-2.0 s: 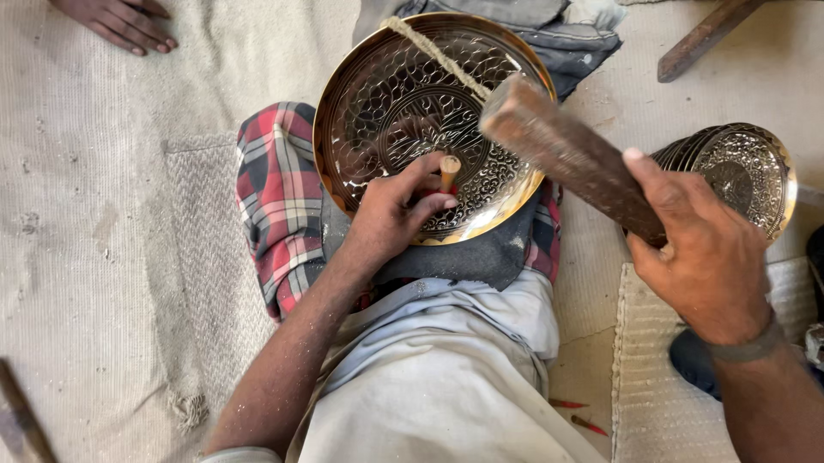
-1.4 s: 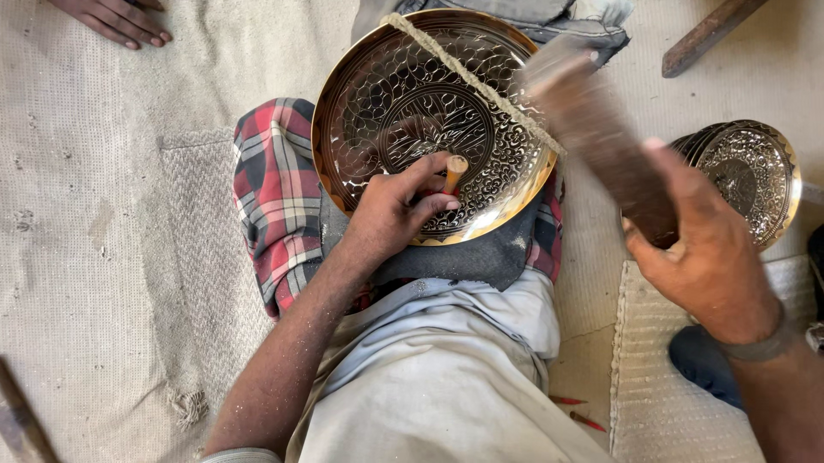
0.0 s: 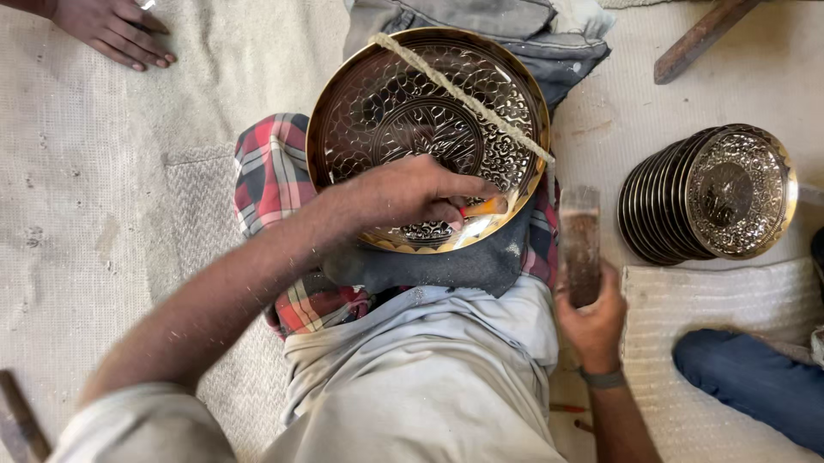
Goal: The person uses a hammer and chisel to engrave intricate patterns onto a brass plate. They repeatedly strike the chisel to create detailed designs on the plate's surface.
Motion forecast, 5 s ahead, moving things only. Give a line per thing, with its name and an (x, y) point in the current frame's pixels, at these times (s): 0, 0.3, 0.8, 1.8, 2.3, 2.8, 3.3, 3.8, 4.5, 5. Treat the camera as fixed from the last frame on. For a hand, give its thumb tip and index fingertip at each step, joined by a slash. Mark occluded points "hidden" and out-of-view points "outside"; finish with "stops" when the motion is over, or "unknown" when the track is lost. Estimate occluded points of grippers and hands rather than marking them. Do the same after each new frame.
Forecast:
wooden mallet stick: (581, 251) (624, 272) (565, 256) (618, 269) (651, 277) (593, 270) (592, 261) (556, 255) (553, 184) (543, 149)
orange-handled chisel: (479, 210) (480, 218) (480, 224) (481, 226) (484, 224) (483, 222) (482, 225) (477, 224) (396, 180) (405, 184)
left hand: (463, 224)/(501, 192) (464, 230)/(500, 206) (463, 235)/(502, 216) (463, 233)/(503, 213) (468, 235)/(507, 215) (469, 234)/(503, 214) (465, 233)/(501, 216) (463, 231)/(501, 218) (419, 193)/(396, 161) (421, 195)/(405, 171)
right hand: (560, 281)/(586, 253) (565, 278)/(598, 260) (561, 292)/(587, 262) (578, 287)/(603, 266) (578, 280)/(614, 263) (570, 288)/(602, 257) (569, 288)/(596, 260) (560, 293)/(579, 264) (588, 189)/(565, 136) (604, 174)/(563, 106)

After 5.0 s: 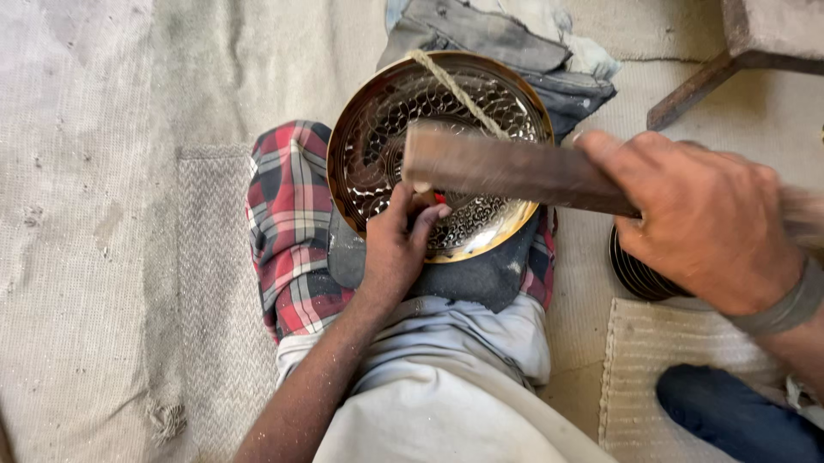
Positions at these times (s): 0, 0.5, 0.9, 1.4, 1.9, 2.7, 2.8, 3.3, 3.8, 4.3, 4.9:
wooden mallet stick: (566, 177) (563, 191) (556, 167) (595, 152) (582, 177) (589, 207) (609, 175) (603, 179) (589, 186) (598, 224) (604, 206)
orange-handled chisel: (426, 197) (432, 205) (432, 191) (452, 196) (452, 195) (454, 199) (456, 199) (458, 197) (468, 204) stops
left hand: (440, 209)/(428, 184) (440, 212)/(429, 173) (447, 212)/(429, 178) (453, 217)/(447, 175) (453, 218)/(450, 177) (451, 221)/(450, 176) (453, 223)/(451, 180) (459, 224)/(457, 179) (466, 231)/(467, 182) (463, 232)/(469, 183) (464, 236)/(472, 187)
right hand: (619, 206)/(591, 141) (636, 188)/(601, 161) (617, 221)/(609, 138) (604, 214)/(625, 147) (638, 236)/(636, 162) (661, 240)/(637, 188) (636, 244)/(648, 174) (619, 237)/(632, 187) (613, 245)/(625, 182) (625, 253)/(620, 202) (611, 253)/(625, 200)

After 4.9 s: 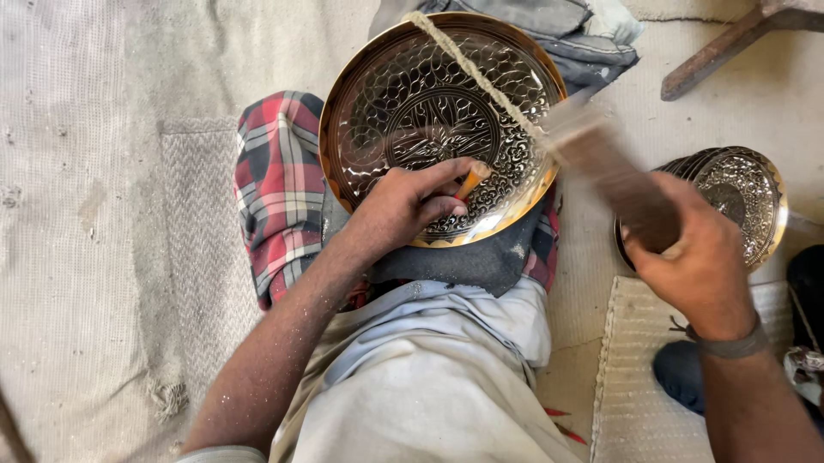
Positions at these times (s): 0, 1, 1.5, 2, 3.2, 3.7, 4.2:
wooden mallet stick: (618, 180) (610, 101) (576, 259) (573, 284) (557, 263) (538, 261) (578, 236)
orange-handled chisel: (470, 183) (421, 151) (469, 213) (473, 237) (475, 219) (473, 220) (460, 166)
left hand: (465, 211)/(475, 159) (425, 175)/(420, 128) (452, 230)/(493, 202) (448, 247)/(495, 230) (456, 228)/(496, 208) (455, 231)/(498, 210) (455, 191)/(472, 148)
right hand: (622, 231)/(641, 174) (551, 164)/(595, 134) (551, 283)/(581, 263) (552, 288)/(574, 278) (554, 294)/(578, 266) (546, 298)/(572, 270) (567, 280)/(594, 246)

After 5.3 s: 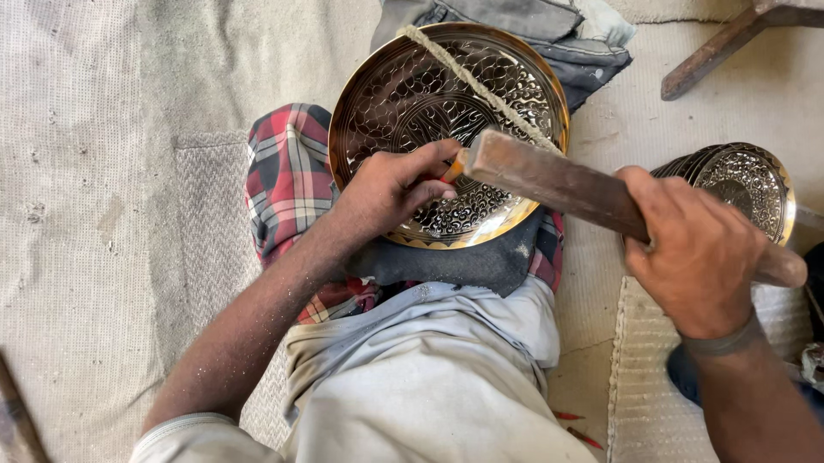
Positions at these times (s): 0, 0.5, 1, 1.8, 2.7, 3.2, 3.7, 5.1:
wooden mallet stick: (605, 203) (584, 185) (571, 218) (625, 231) (577, 227) (578, 223) (680, 234) (638, 247)
orange-handled chisel: (453, 171) (458, 167) (477, 186) (483, 189) (480, 194) (479, 201) (483, 202) (476, 205)
left hand: (451, 196)/(461, 150) (453, 196)/(466, 147) (466, 204)/(494, 165) (473, 212)/(503, 172) (466, 215)/(494, 176) (466, 221)/(498, 184) (470, 224)/(499, 187) (464, 220)/(498, 190)
right hand: (616, 211)/(630, 164) (622, 227)/(623, 178) (587, 262)/(613, 214) (595, 266)/(623, 228) (589, 269)/(615, 226) (576, 271)/(603, 229) (589, 263)/(632, 232) (573, 276)/(603, 241)

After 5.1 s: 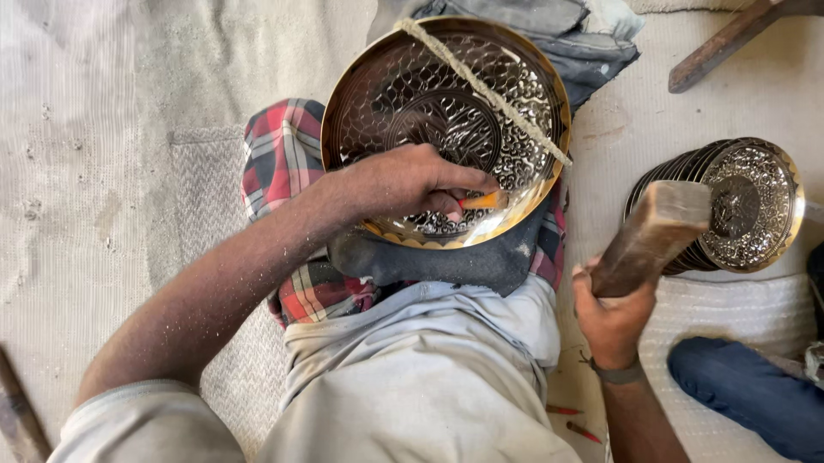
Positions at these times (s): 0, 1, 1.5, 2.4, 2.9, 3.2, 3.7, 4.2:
wooden mallet stick: (646, 244) (600, 250) (562, 247) (591, 251) (576, 143) (494, 145) (506, 142) (529, 155)
orange-handled chisel: (479, 202) (482, 213) (482, 213) (475, 194) (383, 165) (378, 163) (381, 164) (386, 165)
left hand: (467, 217)/(502, 187) (463, 231)/(496, 200) (463, 230)/(498, 202) (461, 202)/(493, 184) (406, 179)/(379, 149) (396, 172)/(365, 140) (399, 178)/(371, 145) (400, 175)/(378, 143)
right hand: (578, 273)/(610, 238) (576, 273)/(604, 243) (576, 282)/(600, 249) (572, 285)/(595, 262) (543, 234)/(599, 162) (589, 185)/(538, 118) (583, 168)/(501, 102) (599, 168)/(504, 111)

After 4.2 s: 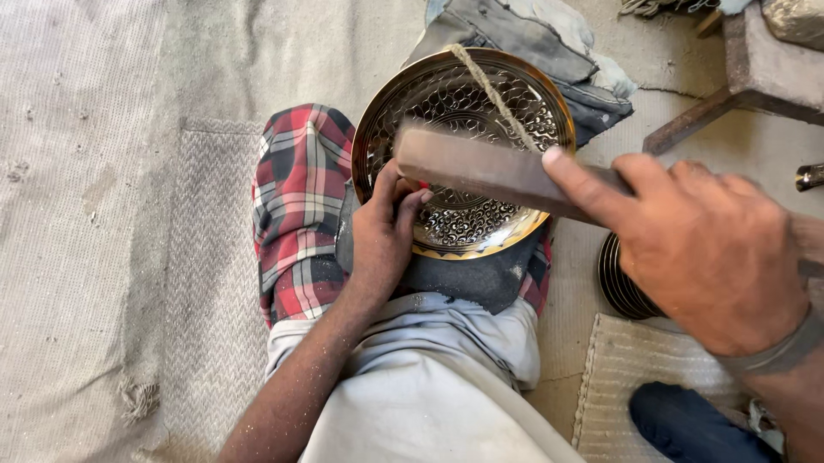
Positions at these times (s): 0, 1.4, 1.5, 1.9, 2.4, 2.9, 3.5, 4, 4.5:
wooden mallet stick: (566, 189) (610, 138) (544, 175) (549, 174) (550, 194) (594, 147) (569, 223) (583, 226) (574, 244)
orange-handled chisel: (412, 184) (425, 185) (425, 187) (428, 183) (432, 191) (430, 182) (465, 195) stops
left hand: (422, 195)/(408, 163) (434, 205)/(420, 169) (434, 205)/(423, 169) (436, 202)/(426, 165) (439, 204)/(430, 167) (438, 204)/(427, 169) (461, 220)/(469, 176) (462, 225)/(474, 184) (463, 223)/(476, 185)
right hand: (621, 208)/(556, 149) (602, 226)/(585, 151) (603, 223)/(578, 139) (624, 230)/(599, 157) (621, 245)/(594, 167) (598, 220)/(613, 142) (593, 279)/(625, 224) (600, 281)/(635, 218) (596, 279)/(617, 222)

